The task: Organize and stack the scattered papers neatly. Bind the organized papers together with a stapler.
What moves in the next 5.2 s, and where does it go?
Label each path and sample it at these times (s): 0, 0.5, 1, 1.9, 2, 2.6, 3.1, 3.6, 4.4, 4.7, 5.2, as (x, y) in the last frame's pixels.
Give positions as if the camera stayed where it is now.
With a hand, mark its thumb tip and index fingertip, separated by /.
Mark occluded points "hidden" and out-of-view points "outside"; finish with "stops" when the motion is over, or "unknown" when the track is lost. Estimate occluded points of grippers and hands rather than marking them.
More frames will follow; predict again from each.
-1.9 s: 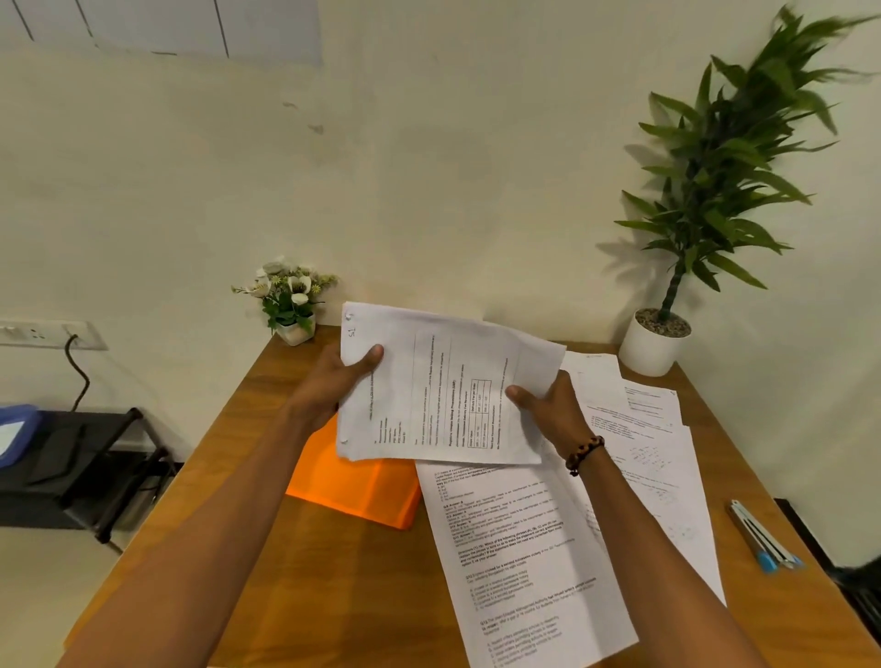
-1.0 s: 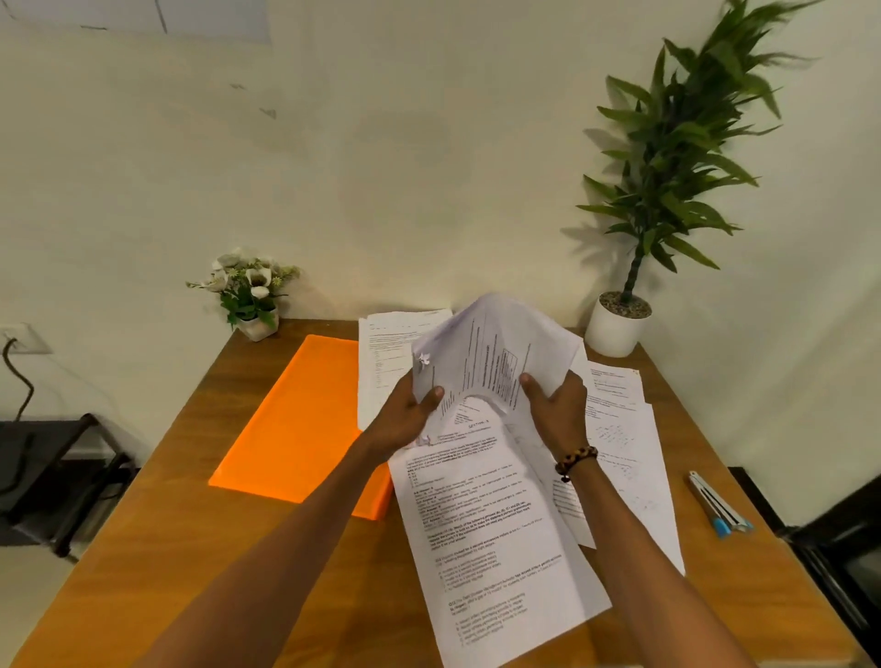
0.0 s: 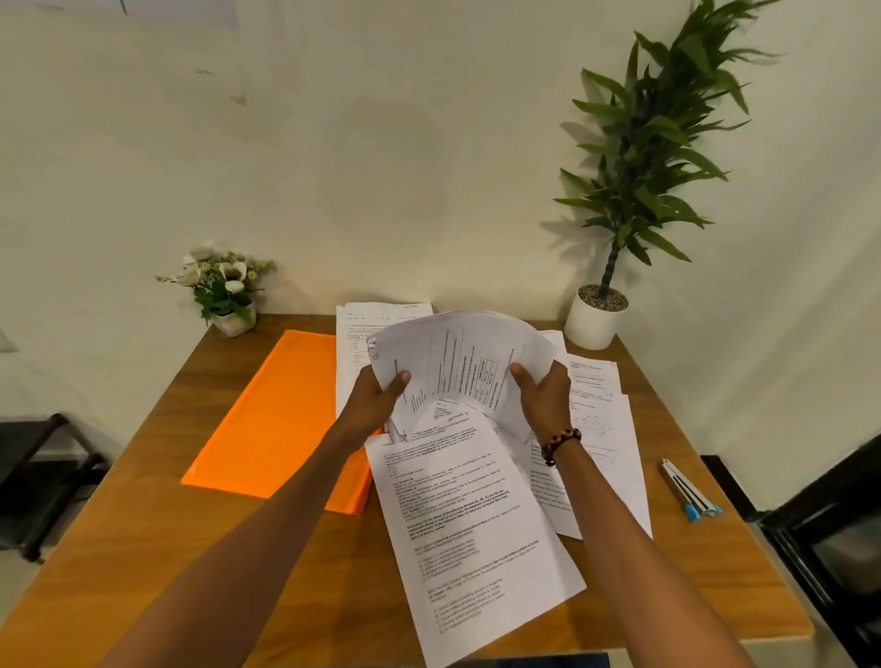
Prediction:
stack of printed forms with a small table: (461, 361) (474, 367) (459, 371) (432, 438) (440, 440) (438, 442) (438, 447) (434, 447) (434, 445) (440, 443) (482, 427)
left hand: (410, 372)/(410, 358) (394, 394)/(400, 372) (380, 374)/(382, 366) (363, 360)/(377, 365) (371, 361)/(384, 365) (370, 357)/(385, 356) (375, 357)/(385, 346) (385, 349)/(401, 344) (400, 340)/(405, 346) (422, 335)/(425, 342) (522, 335)/(515, 345)
right hand: (513, 363)/(526, 352) (532, 359)/(551, 343) (517, 391)/(536, 381) (511, 356)/(508, 348) (488, 350)/(478, 353) (488, 365)/(486, 367) (487, 371)/(484, 373) (428, 340)/(422, 321) (418, 334)/(420, 336) (436, 328)/(442, 333) (546, 326)/(552, 353)

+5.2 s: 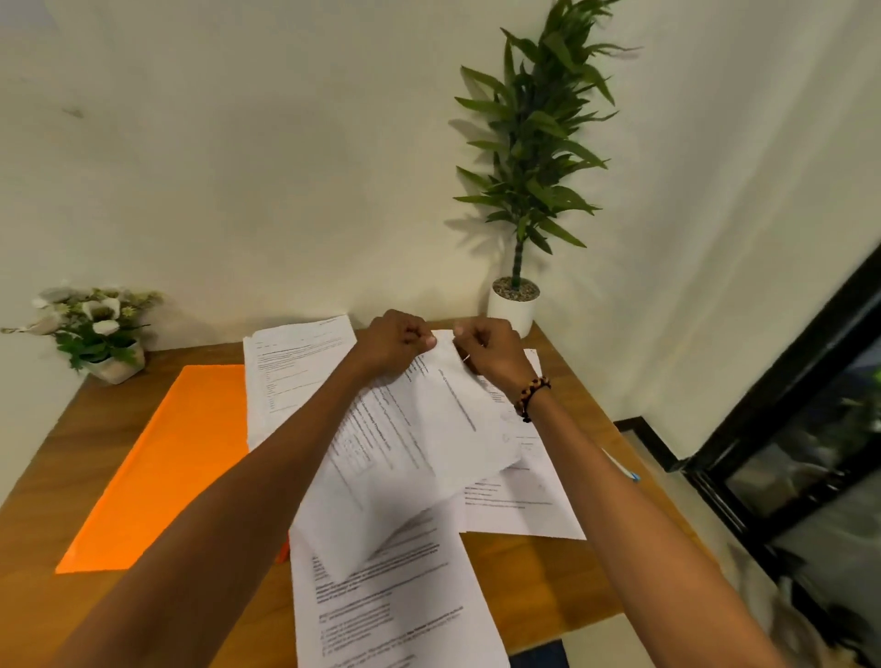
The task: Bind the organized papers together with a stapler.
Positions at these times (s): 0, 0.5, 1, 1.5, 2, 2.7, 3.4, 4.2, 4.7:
stack of printed forms with a small table: (406, 441) (425, 448) (431, 462) (436, 464) (445, 469) (441, 474) (447, 482) stops
silver and blue stapler: (624, 468) (624, 468) (601, 465) (580, 434) (551, 406) (542, 416) (545, 417) (540, 423) (541, 427)
left hand: (435, 340)/(429, 351) (507, 401)/(500, 407) (521, 421)/(516, 426) (524, 423)/(521, 428) (532, 427)/(529, 427) (532, 429)/(534, 427) (530, 432)/(530, 434) stops
right hand: (458, 328)/(467, 353) (518, 395)/(522, 404) (584, 455)/(598, 448) (568, 427)/(568, 427) (548, 384)/(534, 386) (539, 391)/(543, 407) (539, 386)/(557, 403) (533, 390)/(545, 410) (534, 392)/(543, 414)

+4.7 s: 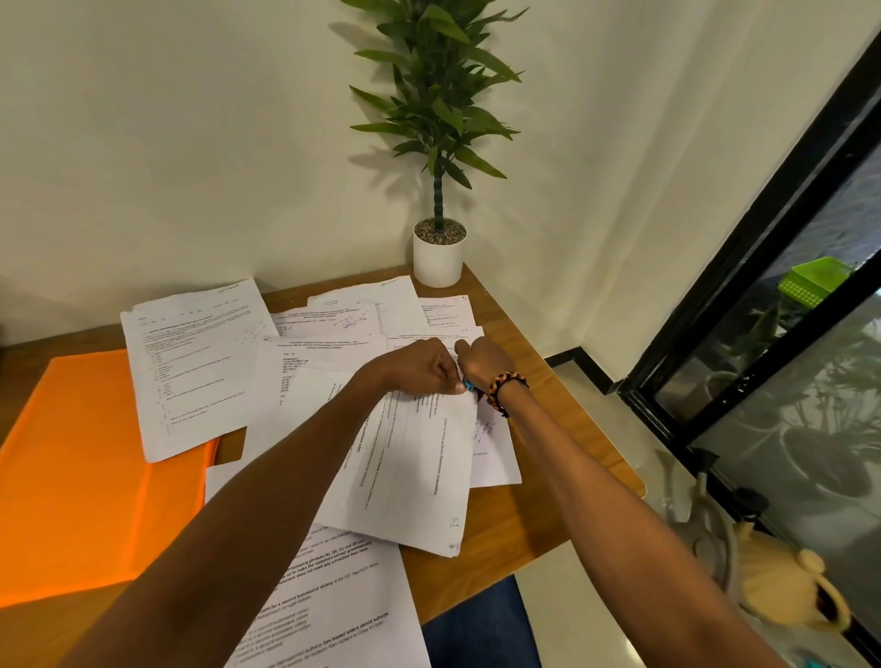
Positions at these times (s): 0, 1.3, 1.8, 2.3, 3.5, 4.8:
stack of printed forms with a small table: (374, 452) (376, 446) (382, 438) (402, 411) (381, 298) (313, 363)
silver and blue stapler: (471, 379) (482, 362) hidden hidden (519, 385) (519, 385)
left hand: (459, 388)/(458, 389) (456, 377)/(453, 382) (454, 346)/(452, 347) (435, 293)/(431, 298) (343, 301)/(347, 292) (259, 337)/(261, 332)
right hand: (463, 342)/(472, 364) (479, 314)/(484, 350) (484, 361)/(506, 372) (501, 320)/(487, 358) (411, 313)/(420, 289) (351, 343)/(357, 324)

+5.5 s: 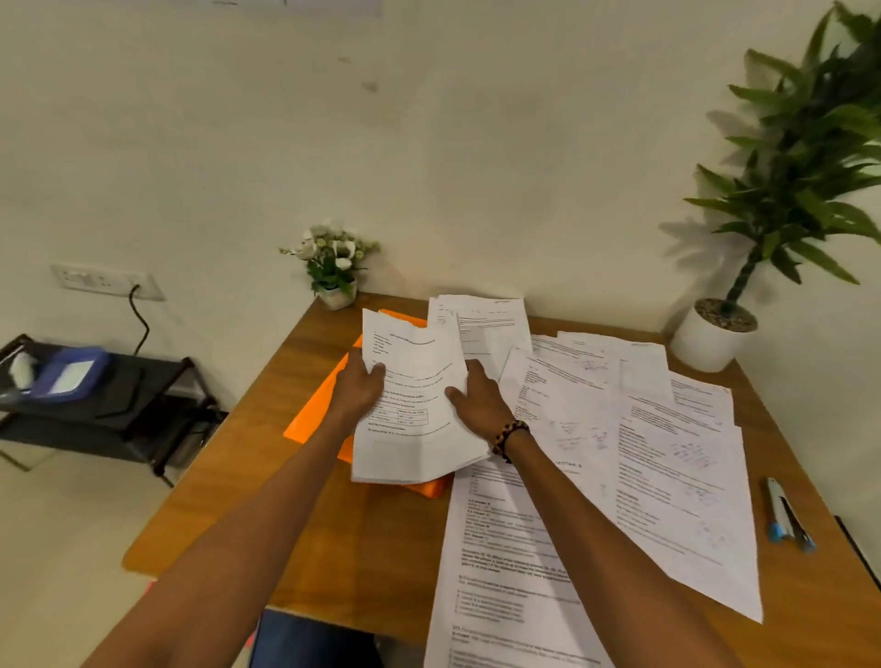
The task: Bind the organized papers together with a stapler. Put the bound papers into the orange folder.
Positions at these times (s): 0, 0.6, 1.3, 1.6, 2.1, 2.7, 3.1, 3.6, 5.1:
stack of printed forms with a small table: (413, 399) (345, 405) (332, 406) stops
silver and blue stapler: (786, 514) (786, 514) (786, 514) (786, 514) (773, 495) (491, 411) (343, 394) (349, 407) (349, 407)
left hand: (381, 363)/(377, 349) (321, 386)/(286, 353) (511, 398)/(509, 402) (618, 437)/(613, 439) (666, 460)/(658, 457) (485, 403)/(493, 401) (325, 398)/(326, 377) (406, 387)/(408, 384) (558, 468)/(563, 425)
right hand: (449, 388)/(460, 368) (377, 403)/(397, 384) (516, 404)/(521, 408) (669, 452)/(669, 452) (777, 509)/(792, 493) (480, 412)/(501, 394) (338, 407)/(350, 377) (415, 395)/(424, 390) (575, 435)/(590, 416)

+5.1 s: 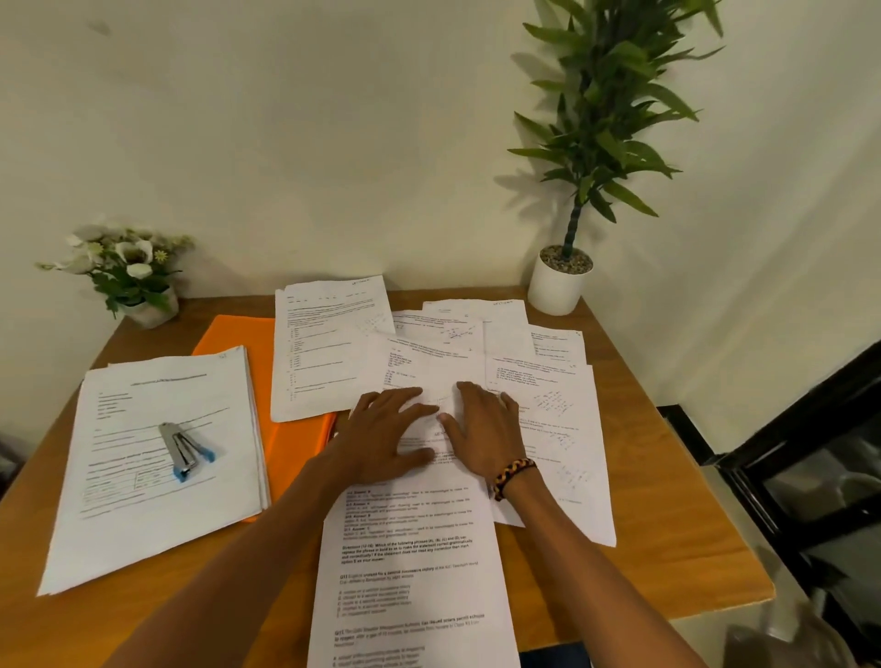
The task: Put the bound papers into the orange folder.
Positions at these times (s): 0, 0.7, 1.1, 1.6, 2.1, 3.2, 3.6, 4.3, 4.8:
printed sheets with a grid diagram: (559, 347) (559, 347) (559, 347) (559, 347) (559, 347) (559, 347) (559, 347) (568, 339) (603, 362)
left hand: (432, 449)/(434, 402) (429, 389)/(426, 348) (436, 383)/(431, 352) (398, 359)/(385, 328) (398, 358)/(382, 329) (451, 365)/(438, 342) (454, 363)/(455, 331) (535, 385)/(543, 355) (534, 385)/(541, 355)
right hand: (445, 410)/(459, 386) (450, 377)/(456, 356) (450, 347)/(462, 326) (436, 337)/(440, 317) (377, 325)/(373, 318) (525, 329)/(532, 319) (532, 332)/(528, 324) (598, 341)/(597, 352) (674, 345)/(672, 333)

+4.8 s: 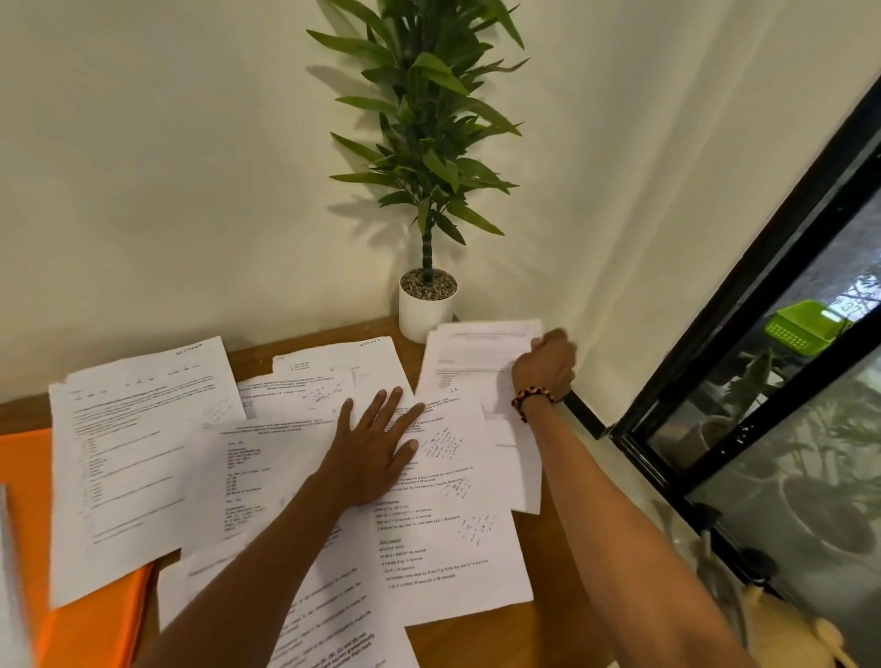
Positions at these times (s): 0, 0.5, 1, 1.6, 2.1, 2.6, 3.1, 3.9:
printed sheets with a grid diagram: (482, 393) (515, 367) (419, 453) (297, 587) (253, 610) (245, 621) (234, 634) (286, 560)
printed multiple-choice question sheets: (142, 461) (142, 461) (142, 461) (142, 461) (142, 461) (143, 445) (192, 311) (213, 396)
left hand: (414, 438)/(417, 399) (413, 413)/(406, 386) (368, 372)/(357, 362) (267, 496)/(255, 451) (192, 515)/(200, 478) (192, 515)/(202, 481) (195, 524)/(208, 485) (189, 461)/(187, 452)
right hand: (546, 361)/(541, 349) (560, 287)/(558, 296) (427, 346)/(432, 353) (302, 483)/(326, 461) (262, 416)/(264, 423) (232, 411)/(241, 408) (295, 313)/(282, 297) (289, 387)/(284, 381)

